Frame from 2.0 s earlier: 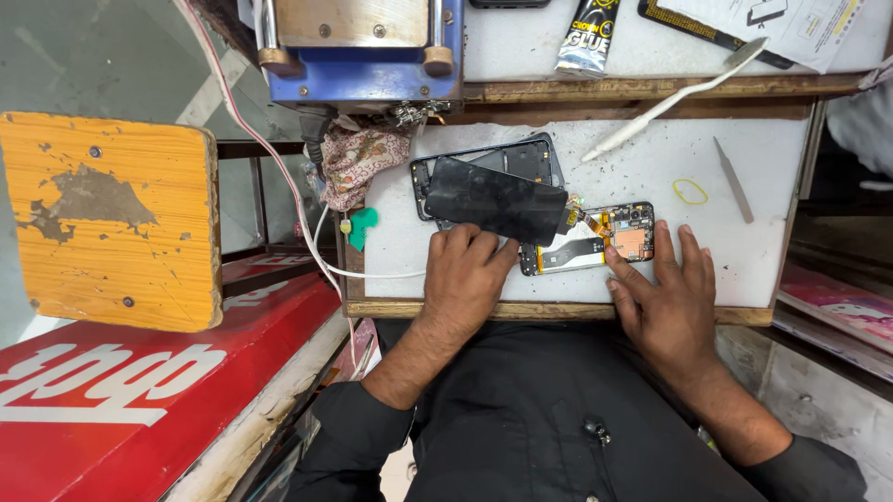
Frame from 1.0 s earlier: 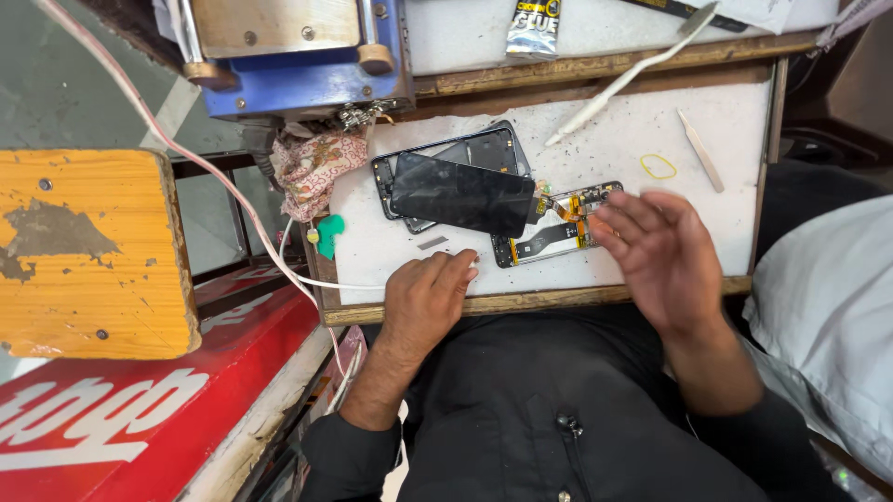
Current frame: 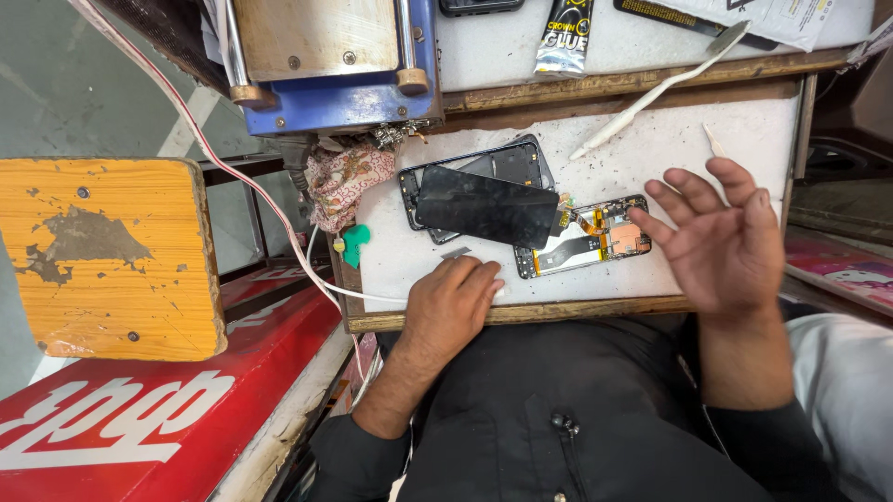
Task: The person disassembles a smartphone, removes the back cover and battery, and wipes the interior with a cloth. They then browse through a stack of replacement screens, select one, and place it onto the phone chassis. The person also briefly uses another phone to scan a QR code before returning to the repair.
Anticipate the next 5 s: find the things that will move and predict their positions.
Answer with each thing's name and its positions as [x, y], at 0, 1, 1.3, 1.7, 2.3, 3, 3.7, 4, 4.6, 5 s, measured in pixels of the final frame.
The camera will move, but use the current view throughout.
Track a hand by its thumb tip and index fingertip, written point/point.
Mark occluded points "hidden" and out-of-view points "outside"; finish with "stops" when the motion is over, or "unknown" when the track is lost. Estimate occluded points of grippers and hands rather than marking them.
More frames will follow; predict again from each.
white charging cable: [366, 296] [367, 286] [371, 289] [374, 293] [378, 300] [379, 292] [377, 289] [376, 288] [378, 283] [345, 292]
left hand: [501, 284]/[495, 267] [492, 288]/[497, 272] [499, 283]/[499, 264] [500, 282]/[500, 267] [501, 281]/[504, 262] [510, 270]/[508, 252] [502, 261]/[508, 248] [499, 261]/[508, 249] [493, 259]/[508, 244] [488, 244]/[493, 208]
right hand: [761, 192]/[712, 176] [633, 253]/[632, 240] [619, 262]/[622, 246] [622, 262]/[624, 248] [631, 276]/[624, 247] [620, 272]/[616, 245] [624, 273]/[611, 240] [623, 271]/[609, 241] [623, 273]/[607, 239] [610, 279]/[613, 237]

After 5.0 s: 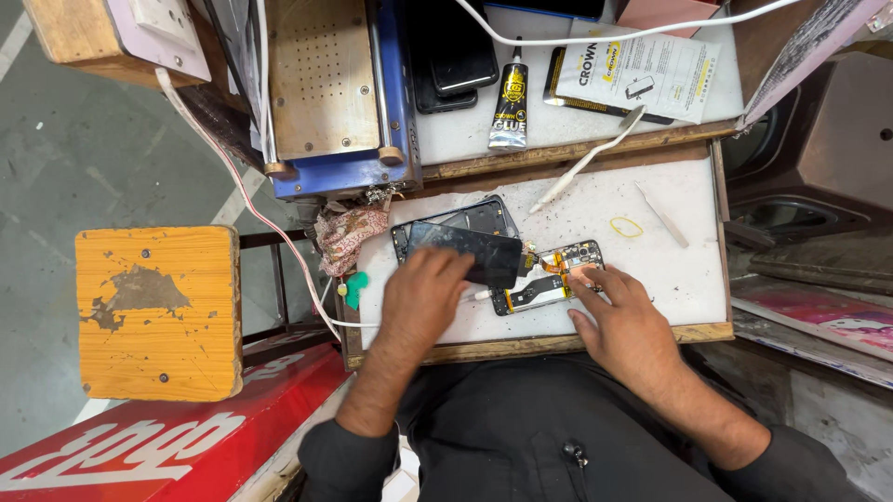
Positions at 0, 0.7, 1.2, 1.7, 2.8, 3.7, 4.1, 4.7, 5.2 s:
black phone display panel: [470, 255] [475, 272] [465, 273] [469, 269] [472, 278] [468, 282] [467, 276] [472, 270] [477, 274]
open phone chassis with circuitry: [547, 278] [543, 284] [528, 294] stops
left hand: [467, 289]/[469, 258] [447, 299]/[461, 247] [443, 302]/[440, 237] [398, 268]/[399, 233] [416, 266]/[415, 241] [429, 284]/[422, 250] [437, 280]/[439, 261] [441, 268]/[442, 247] [444, 272]/[446, 258]
right hand: [575, 316]/[572, 279] [544, 288]/[543, 240] [526, 287]/[525, 281] [536, 283]/[534, 280] [529, 290]/[526, 267] [544, 297]/[535, 265] [539, 301]/[532, 274] [541, 303]/[543, 299] [544, 302]/[547, 299]

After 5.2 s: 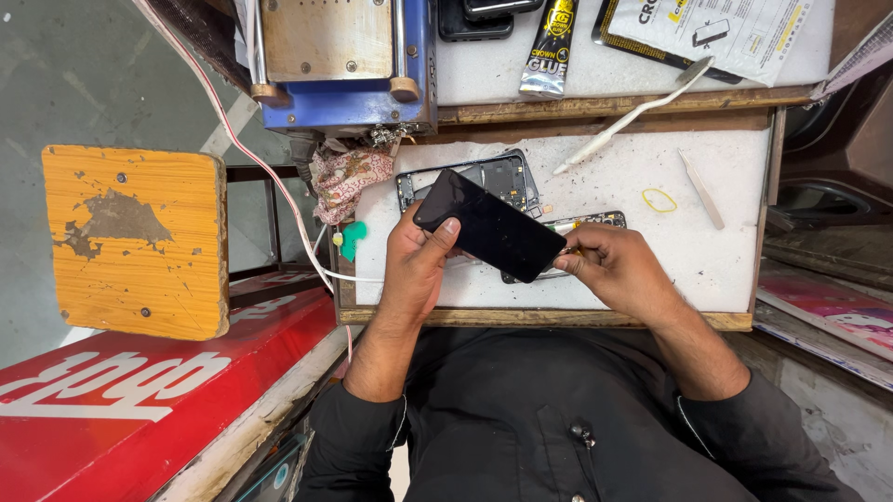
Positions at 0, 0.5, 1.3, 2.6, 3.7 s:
black phone display panel: [490, 226] [467, 223] [498, 227] [498, 227] [428, 217]
yellow and black screen protector: [657, 56] [657, 56] [657, 56] [685, 17] [343, 234]
white Crown packaging sleeve: [705, 28] [705, 28] [705, 28] outside [717, 15]
left hand: [453, 221]/[457, 205] [440, 220]/[423, 185] [382, 220]/[381, 203] [622, 10]/outside [359, 272]/[363, 262]
right hand: [556, 262]/[560, 259] [561, 258]/[560, 232] [657, 233]/[635, 234] [598, 256]/[598, 217] [452, 255]/[432, 200]

